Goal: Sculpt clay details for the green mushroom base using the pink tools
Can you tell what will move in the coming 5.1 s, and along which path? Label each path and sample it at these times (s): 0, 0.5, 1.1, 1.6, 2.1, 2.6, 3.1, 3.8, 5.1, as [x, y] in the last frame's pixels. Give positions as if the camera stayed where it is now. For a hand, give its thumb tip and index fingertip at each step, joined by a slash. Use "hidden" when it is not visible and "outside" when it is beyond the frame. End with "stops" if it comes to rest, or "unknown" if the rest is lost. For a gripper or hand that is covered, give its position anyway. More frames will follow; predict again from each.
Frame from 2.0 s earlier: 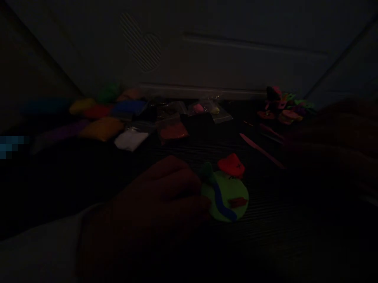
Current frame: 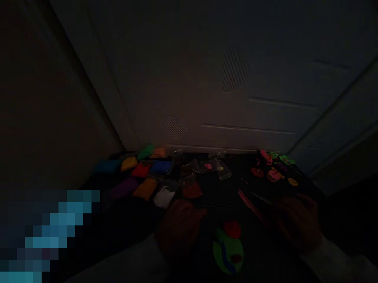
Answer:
green clay base with red mushroom: [228, 250] [228, 250] [228, 250] [228, 250] [228, 250] [228, 250] [232, 248] [232, 246] [231, 212]
left hand: [197, 220]/[207, 212] [191, 208]/[200, 202] [185, 202]/[193, 193] [185, 192]/[181, 185] [193, 195]/[189, 187] [193, 198]/[190, 191] [222, 277]/[225, 254] [221, 278]/[225, 257] [219, 277]/[222, 258]
right hand: [278, 212]/[275, 205] [273, 204]/[267, 199] [277, 207]/[272, 200] [275, 207]/[271, 198] [275, 208]/[275, 198] [292, 250]/[280, 236] outside/[273, 267] [270, 276]/[261, 260] [242, 223]/[248, 214]

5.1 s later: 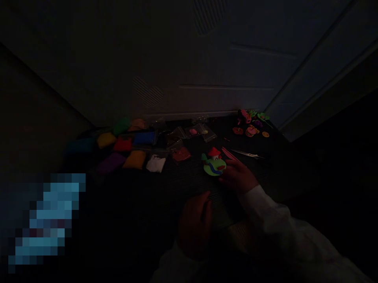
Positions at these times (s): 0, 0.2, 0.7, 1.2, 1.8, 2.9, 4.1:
green clay base with red mushroom: [214, 164] [210, 158] stops
small clear plastic bag: [175, 136] [175, 136] [175, 136] [175, 136] hidden [192, 122] [197, 122]
dark brown clay lump: [175, 138] [175, 138] [175, 138] [175, 138] hidden [192, 127] hidden
left hand: [207, 204]/[208, 194] [207, 203]/[209, 194] [184, 176]/[179, 166] [177, 98]/[169, 92] [196, 112]/[191, 99] [189, 111]/[185, 105] [200, 116]/[200, 120]
right hand: [222, 170]/[228, 163] [216, 163]/[222, 156] [230, 161]/[229, 156] [209, 107]/[204, 107] [198, 115]/[194, 111] [206, 114]/[201, 113] [198, 121]/[200, 124]

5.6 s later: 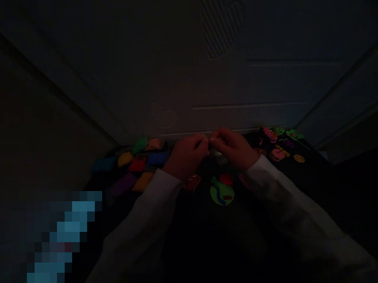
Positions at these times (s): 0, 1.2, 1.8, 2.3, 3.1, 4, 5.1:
small clear plastic bag: [210, 146] [205, 139] [214, 147] [209, 143] [213, 145] [211, 140] [212, 146]
left hand: [208, 142]/[206, 154] [207, 141]/[205, 150] [211, 147]/[206, 158] [218, 156]/[209, 128] [222, 154]/[217, 141] [223, 147]/[213, 133] [213, 139]/[213, 137]
right hand: [210, 141]/[212, 144] [210, 145]/[212, 147] [217, 138]/[220, 142] [215, 140]/[219, 146] [227, 133]/[223, 125] [219, 136]/[215, 130] [220, 140]/[219, 139]

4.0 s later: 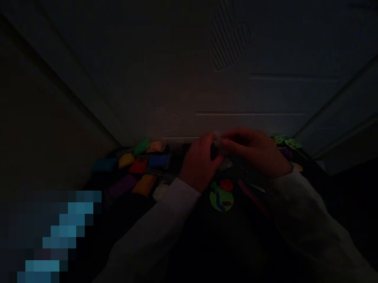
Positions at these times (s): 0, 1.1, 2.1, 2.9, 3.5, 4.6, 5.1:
small clear plastic bag: [217, 146] [218, 152] [211, 159] [214, 155] [216, 153] stops
dark brown clay lump: [214, 152] hidden [211, 161] [212, 157] [214, 157] [217, 153] [217, 153]
left hand: [227, 153]/[219, 139] [220, 145]/[219, 144] [210, 145]/[209, 143] [212, 146]/[210, 144] [215, 145]/[212, 144] [216, 144]/[213, 142] [211, 144]/[211, 142]
right hand: [226, 143]/[221, 137] [226, 147]/[225, 146] [227, 145]/[227, 147] [224, 145]/[222, 144] [224, 145]/[220, 144] [223, 144]/[221, 143] [225, 144]/[223, 143]

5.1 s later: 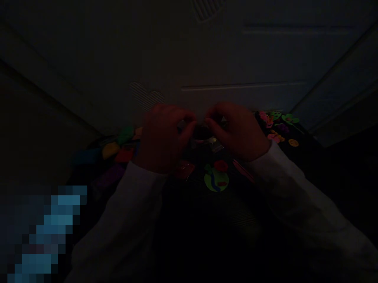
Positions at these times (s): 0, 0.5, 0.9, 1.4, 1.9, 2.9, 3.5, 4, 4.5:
small clear plastic bag: [201, 132] [203, 133] [202, 134] [203, 133] [203, 133] [210, 107] [216, 107] [214, 104] [213, 107]
dark brown clay lump: [201, 133] [203, 136] [202, 135] [205, 135] [204, 136] [194, 119] [192, 122] [187, 117] [187, 122]
left hand: [194, 124]/[194, 121] [197, 127]/[196, 125] [194, 125]/[193, 125] [192, 124]/[192, 121] [195, 123]/[192, 118] [206, 121]/[198, 126] [208, 131]/[205, 130] [201, 122]/[198, 120] [203, 132]/[195, 132]
right hand: [209, 121]/[208, 121] [209, 124]/[208, 123] [209, 125]/[206, 122] [211, 121]/[209, 121] [211, 122]/[209, 122] [218, 100]/[216, 112] [208, 114]/[209, 114] [210, 113]/[205, 117] [204, 118]/[201, 121]

